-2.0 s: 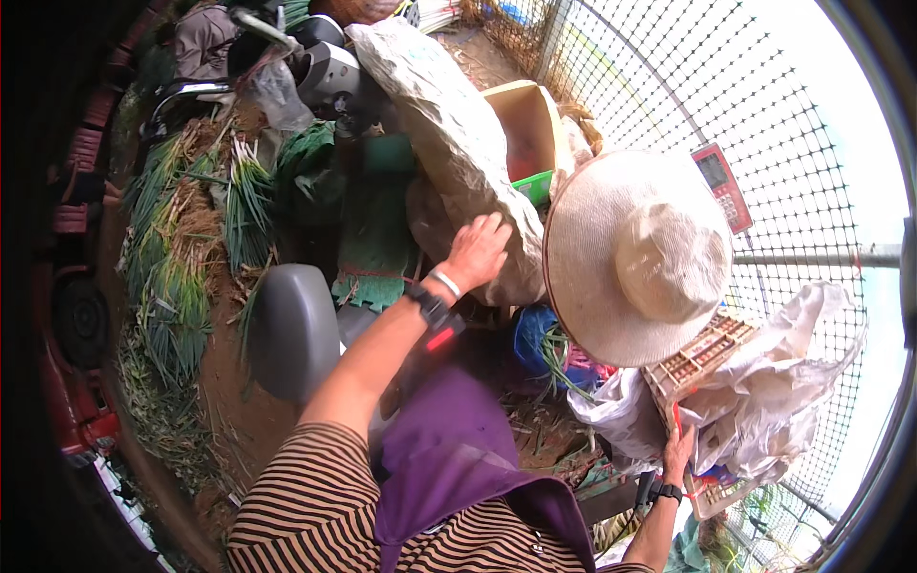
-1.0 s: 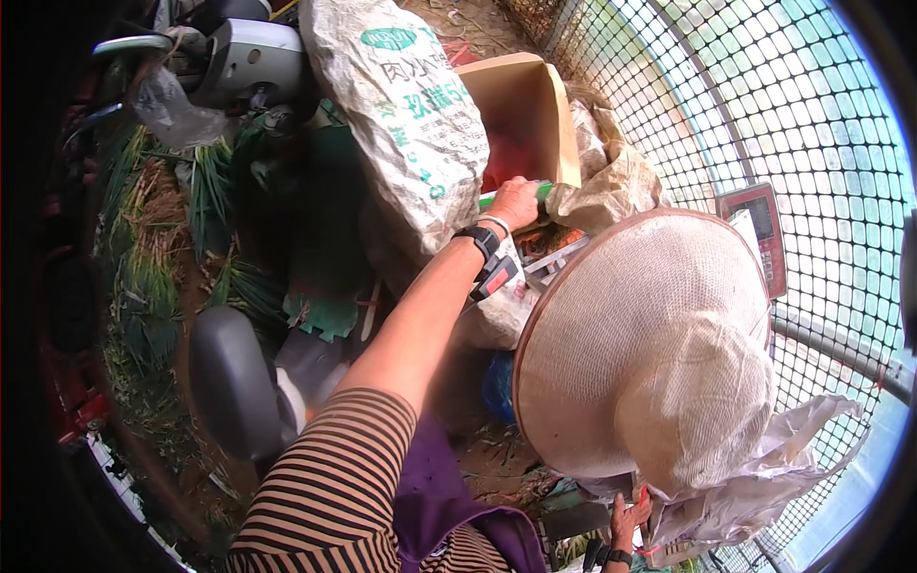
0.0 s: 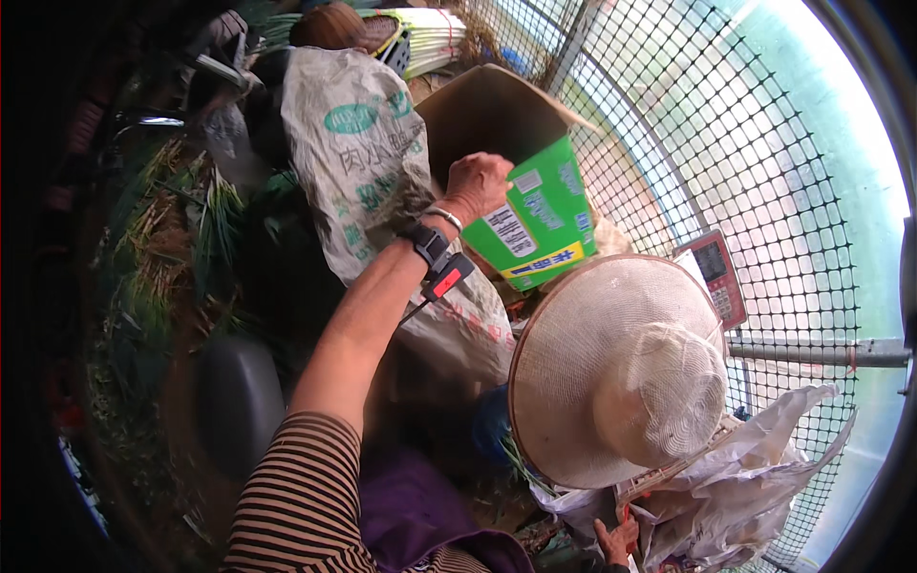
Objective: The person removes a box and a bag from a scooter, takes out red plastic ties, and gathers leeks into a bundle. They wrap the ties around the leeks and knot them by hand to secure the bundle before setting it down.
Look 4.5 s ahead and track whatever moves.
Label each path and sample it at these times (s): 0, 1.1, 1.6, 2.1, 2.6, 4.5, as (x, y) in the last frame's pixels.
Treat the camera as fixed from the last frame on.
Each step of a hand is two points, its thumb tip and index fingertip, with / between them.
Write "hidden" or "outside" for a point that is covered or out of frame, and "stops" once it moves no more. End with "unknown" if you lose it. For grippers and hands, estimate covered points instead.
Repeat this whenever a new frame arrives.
green cardboard box: (509, 179) hidden outside (455, 514) (456, 523) (437, 535)
right hand: (594, 523)/(632, 515) (612, 531)/(643, 514) outside outside (457, 543)/(456, 532) outside

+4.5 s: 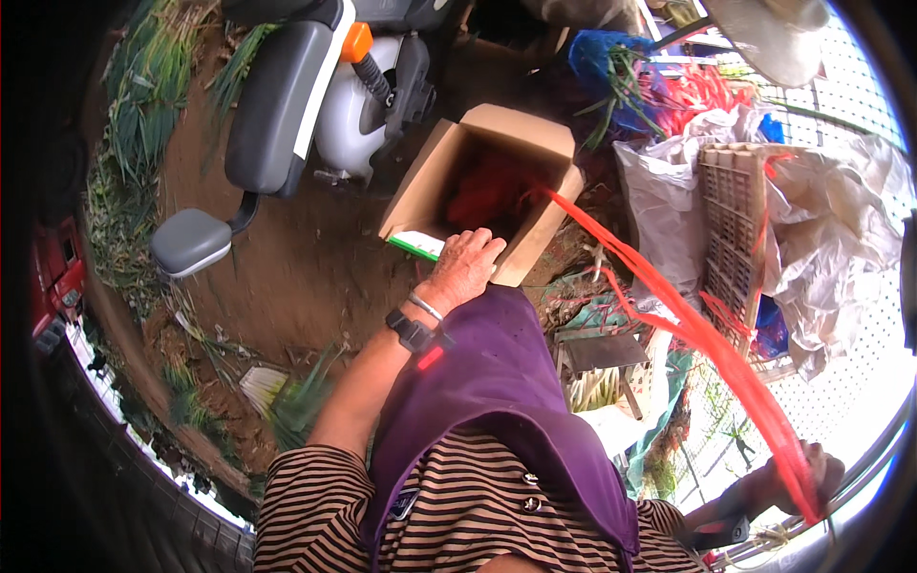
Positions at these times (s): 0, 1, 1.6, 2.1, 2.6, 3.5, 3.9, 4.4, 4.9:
red plastic tie: (709, 344) (802, 367) (479, 320) (366, 378) (363, 330) (358, 311) (310, 360) (413, 427) (342, 461)
red plastic tie: hidden hidden hidden hidden hidden (500, 233) (367, 487) (693, 554) (493, 379)
left hand: (490, 263)/(501, 248) (621, 338)/(661, 249) (500, 367)/(498, 311) (295, 413)/(301, 411) (374, 394)/(376, 402) (357, 377)/(361, 382) (343, 390)/(347, 370) (409, 479)/(409, 469) (368, 492)/(364, 477)

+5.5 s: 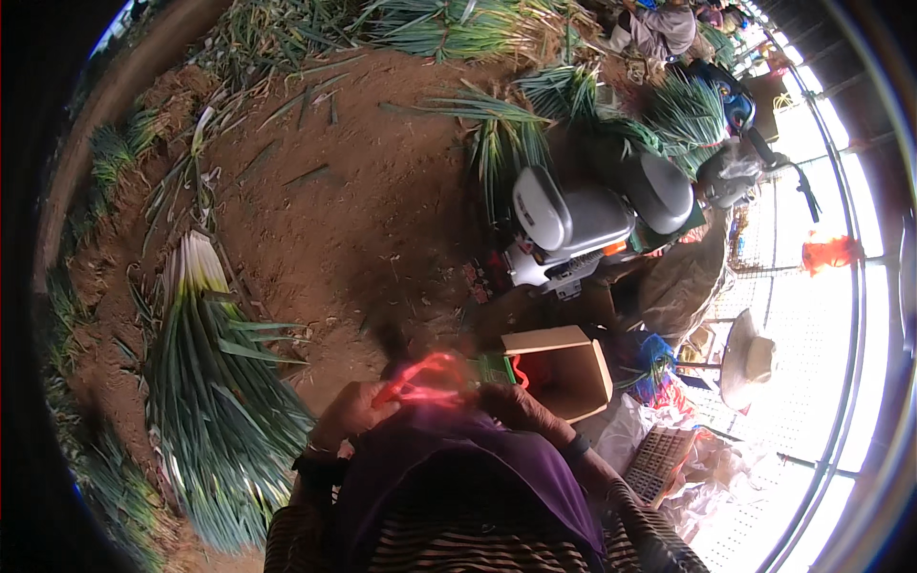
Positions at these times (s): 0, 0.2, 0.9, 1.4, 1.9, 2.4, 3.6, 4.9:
red plastic tie: (408, 380) (351, 358) (306, 269) (299, 210) (251, 220) (219, 260) (174, 426) (172, 308)
red plastic tie: (456, 390) (389, 350) (359, 164) (356, 85) (297, 62) (237, 89) (172, 140) (188, 129)
left hand: (401, 408)/(400, 402) (337, 379)/(339, 366) (266, 244)/(265, 253) (275, 178)/(269, 183) (201, 200)/(204, 211) (155, 247)/(162, 247) (150, 412)/(151, 418) (159, 193)/(162, 200)
right hand: (481, 405)/(471, 397) (446, 348)/(437, 346) (370, 167)/(372, 170) (405, 61)/(402, 73) (320, 41)/(321, 54) (257, 59)/(263, 68) (184, 112)/(194, 114) (226, 63)/(230, 67)

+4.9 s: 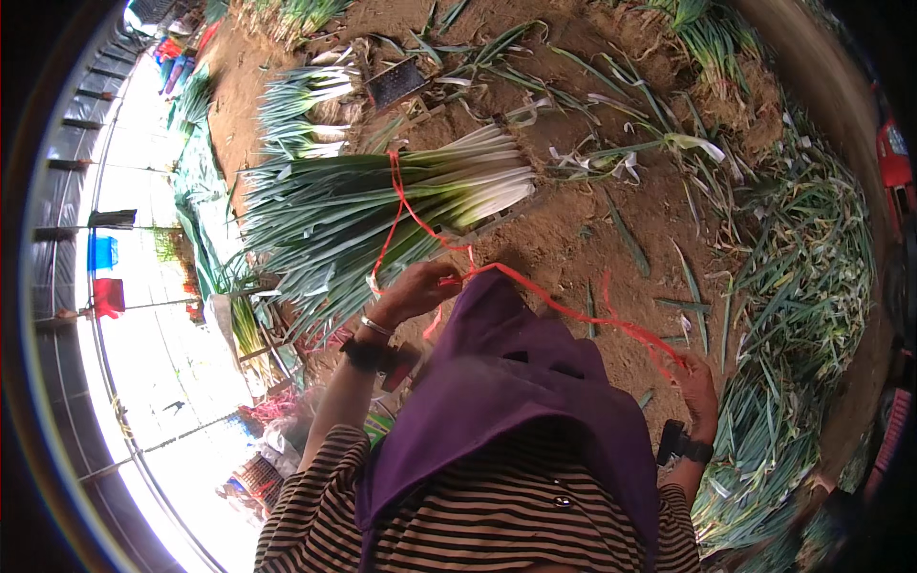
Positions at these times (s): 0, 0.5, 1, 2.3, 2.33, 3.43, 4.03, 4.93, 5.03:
red plastic tie: (573, 314) (516, 178) (520, 101) (564, 195) (565, 195) (520, 192) (524, 147) (467, 137) (462, 136)
left hand: (462, 288)/(458, 284) (414, 125)/(413, 134) (437, 54)/(434, 59) (459, 126)/(454, 128) (462, 125)/(457, 127) (472, 153)/(475, 156) (487, 82)/(484, 88) (457, 139)/(461, 144) (453, 137)/(457, 143)
right hand: (675, 361)/(672, 356) (666, 271)/(664, 281) (629, 172)/(630, 184) (522, 243)/(524, 243) (522, 244)/(524, 243) (535, 234)/(531, 237) (538, 211)/(537, 213) (524, 217)/(531, 221) (522, 219)/(529, 223)

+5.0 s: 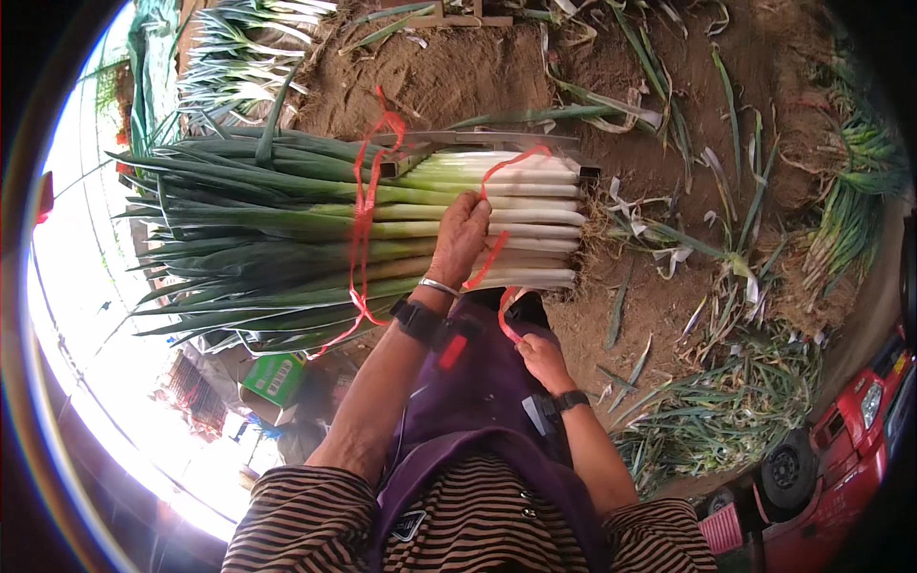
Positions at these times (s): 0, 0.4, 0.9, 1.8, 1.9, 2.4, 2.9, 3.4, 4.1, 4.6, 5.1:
red plastic tie: (512, 160) (506, 170) (537, 224) (544, 194) (540, 193) (533, 128) (545, 137) (532, 150) (546, 217) (541, 215) (542, 198)
left hand: (492, 203)/(493, 213) (492, 219)/(493, 222) (547, 282)/(552, 279) (543, 295)/(541, 276) (542, 300)/(540, 280) (571, 318)/(571, 313) (564, 317)/(565, 321) (545, 316)/(545, 320) (553, 164)/(543, 168) (527, 205)/(544, 220) (531, 222)/(535, 231)
right hand: (519, 344)/(525, 345) (516, 320)/(515, 324) (571, 291)/(563, 310) (552, 90)/(543, 105) (543, 95)/(535, 108) (588, 96)/(578, 112) (577, 102)/(566, 121) (549, 155)/(545, 159) (536, 229)/(536, 219) (549, 200)/(543, 198) (560, 175)/(554, 170)

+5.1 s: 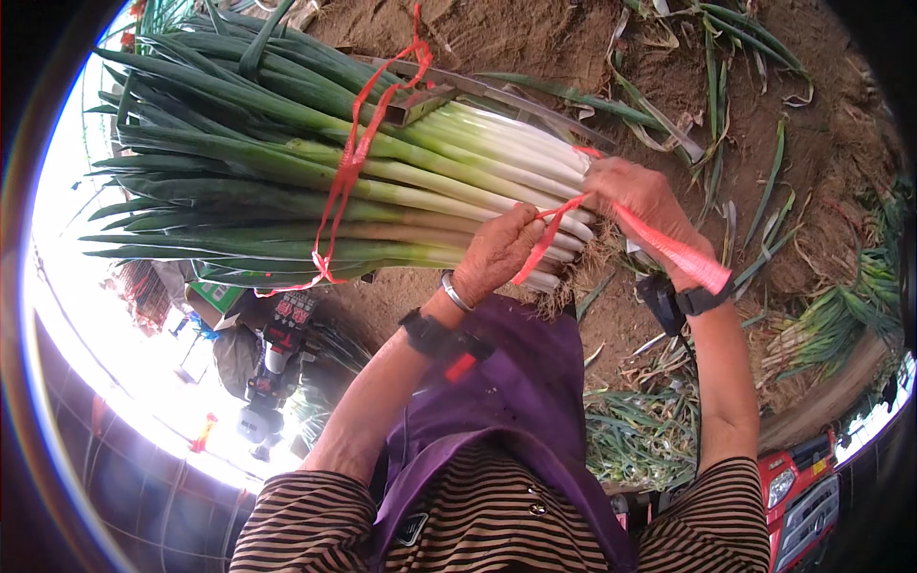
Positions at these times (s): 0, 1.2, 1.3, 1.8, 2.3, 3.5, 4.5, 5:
red plastic tie: (566, 209) (565, 188) (566, 186) (563, 193) (550, 218) (539, 137) (579, 164) (577, 167)
left hand: (543, 229)/(541, 237) (539, 243)/(524, 257) (539, 242)/(524, 257) (541, 239)/(529, 252) (539, 240)/(523, 253) (524, 212)/(524, 218) (579, 189)/(573, 209) (551, 168)/(550, 186)
right hand: (599, 196)/(594, 188) (601, 115)/(604, 126) (609, 127)/(611, 131) (602, 130)/(592, 134) (588, 134)/(586, 133) (575, 134)/(565, 142) (613, 146)/(604, 152) (601, 137)/(596, 143)

